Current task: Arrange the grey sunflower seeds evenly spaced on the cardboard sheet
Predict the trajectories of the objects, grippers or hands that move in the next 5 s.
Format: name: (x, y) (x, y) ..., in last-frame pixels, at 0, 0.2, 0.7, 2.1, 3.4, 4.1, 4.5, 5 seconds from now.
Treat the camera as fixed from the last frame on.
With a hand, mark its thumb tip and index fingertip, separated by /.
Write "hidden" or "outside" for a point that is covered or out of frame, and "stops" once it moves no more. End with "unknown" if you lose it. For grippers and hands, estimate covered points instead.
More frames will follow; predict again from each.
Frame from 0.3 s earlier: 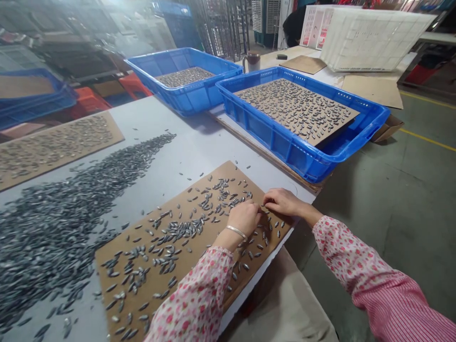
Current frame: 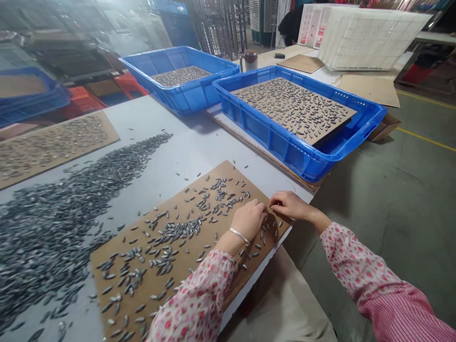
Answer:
left hand: (265, 212)/(264, 214) (275, 211)/(273, 212) (252, 216)/(252, 219) (244, 200)/(244, 200) (247, 201)/(246, 203) (247, 199)/(245, 202) (241, 192)/(242, 193) (243, 198)/(243, 202)
right hand: (273, 206)/(270, 208) (278, 205)/(275, 207) (278, 209)/(274, 210) (262, 197)/(262, 200) (255, 198)/(256, 198) (247, 186)/(244, 185) (246, 184)/(246, 184) (251, 186)/(250, 187)

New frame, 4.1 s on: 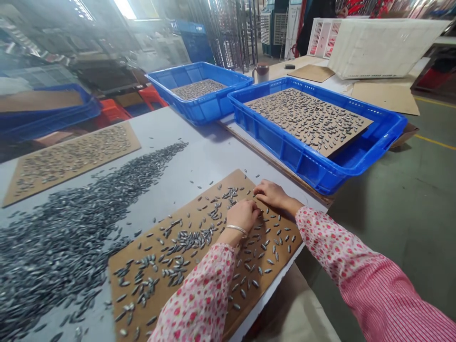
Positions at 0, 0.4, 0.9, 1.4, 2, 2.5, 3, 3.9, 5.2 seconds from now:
left hand: (259, 209)/(256, 212) (253, 202)/(253, 203) (255, 208)/(255, 212) (249, 199)/(248, 199) (253, 203)/(254, 203) (248, 212)/(247, 213) (248, 221)/(248, 223) (240, 221)/(238, 220) (239, 216)/(241, 215)
right hand: (258, 195)/(255, 194) (257, 194)/(257, 193) (263, 196)/(262, 197) (263, 185)/(260, 184) (263, 196)/(261, 197) (248, 195)/(245, 191) (262, 195)/(261, 197) (247, 214)/(245, 213) (250, 200)/(249, 200)

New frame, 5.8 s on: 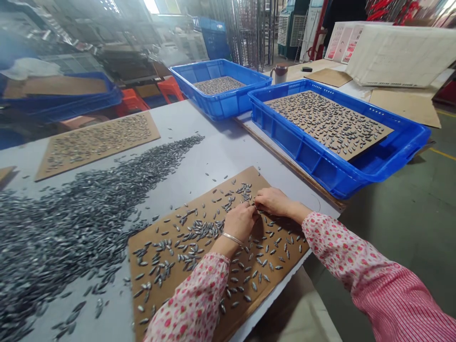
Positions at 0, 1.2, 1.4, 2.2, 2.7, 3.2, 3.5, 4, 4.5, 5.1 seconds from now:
left hand: (256, 215)/(254, 216) (250, 223)/(249, 225) (247, 214)/(246, 215) (253, 206)/(253, 209) (254, 194)/(255, 196) (260, 199)/(261, 200) (259, 197)/(259, 199) (244, 191)/(244, 191) (251, 185)/(250, 187) (243, 185)/(243, 186)
right hand: (257, 206)/(259, 206) (263, 200)/(263, 200) (259, 201)/(258, 201) (262, 196)/(261, 197) (262, 181)/(259, 178) (263, 178)/(260, 179) (266, 193)/(262, 194) (258, 168)/(257, 168) (264, 187)/(262, 188) (253, 187)/(251, 185)

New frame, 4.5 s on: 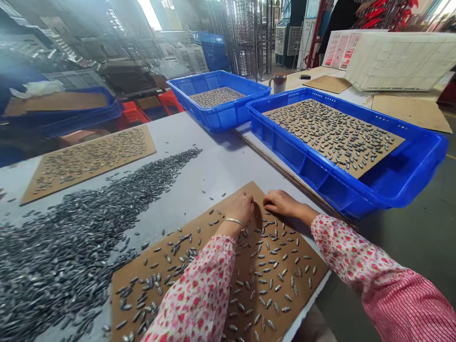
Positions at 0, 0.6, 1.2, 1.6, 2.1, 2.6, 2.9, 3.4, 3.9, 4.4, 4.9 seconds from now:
left hand: (252, 202)/(252, 204) (244, 203)/(244, 203) (240, 202)/(243, 198) (241, 198)/(243, 196) (243, 201)/(244, 203) (243, 197)/(243, 199) (240, 195)/(241, 193) (240, 206)/(239, 208) (241, 206)/(242, 206) (233, 200)/(233, 200) (233, 202)/(234, 202)
right hand: (267, 204)/(265, 205) (255, 205)/(253, 202) (254, 197)/(251, 197) (255, 194)/(254, 195) (255, 196)/(255, 196) (254, 193)/(255, 195) (257, 196)/(255, 197) (257, 195)/(259, 197) (252, 191)/(251, 192) (256, 189)/(255, 190) (243, 202)/(242, 202)

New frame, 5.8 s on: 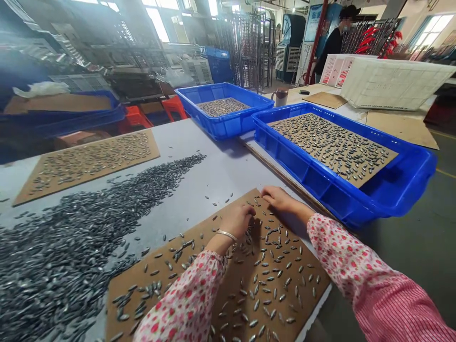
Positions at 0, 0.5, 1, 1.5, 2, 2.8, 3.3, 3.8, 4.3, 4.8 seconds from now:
left hand: (247, 214)/(253, 214) (246, 212)/(247, 212) (244, 216)/(248, 216) (248, 215)/(249, 214) (246, 221)/(245, 223) (247, 222)/(246, 225) (251, 215)/(250, 215) (244, 209)/(244, 211) (250, 208)/(250, 210) (253, 221)/(252, 222)
right hand: (262, 196)/(258, 198) (266, 206)/(266, 207) (270, 209)/(270, 210) (257, 213)/(257, 214) (258, 220)/(259, 220) (252, 216)/(254, 217) (265, 202)/(265, 203) (266, 201)/(264, 201) (266, 207)/(268, 206) (266, 212)/(267, 213)

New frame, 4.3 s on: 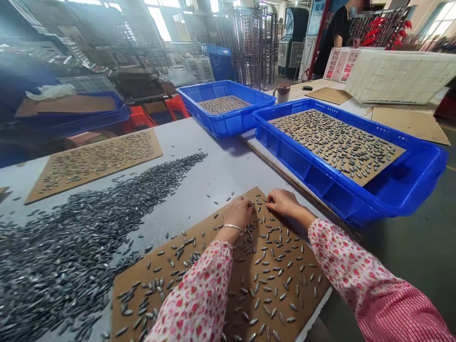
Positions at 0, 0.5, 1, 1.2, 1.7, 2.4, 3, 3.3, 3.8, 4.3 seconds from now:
left hand: (251, 206)/(252, 208) (254, 219)/(253, 220) (251, 218)/(250, 218) (248, 223)/(249, 223) (253, 219)/(252, 220) (263, 214)/(262, 216) (262, 215)/(263, 217) (247, 222)/(248, 222) (249, 223)/(248, 224) (249, 218)/(250, 218)
right hand: (268, 205)/(269, 204) (267, 210)/(269, 211) (265, 207)/(265, 208) (264, 206)/(264, 207) (265, 208)/(264, 209) (275, 209)/(273, 210) (267, 212)/(267, 212) (266, 213)/(267, 213) (266, 210)/(267, 210) (256, 225)/(257, 224)

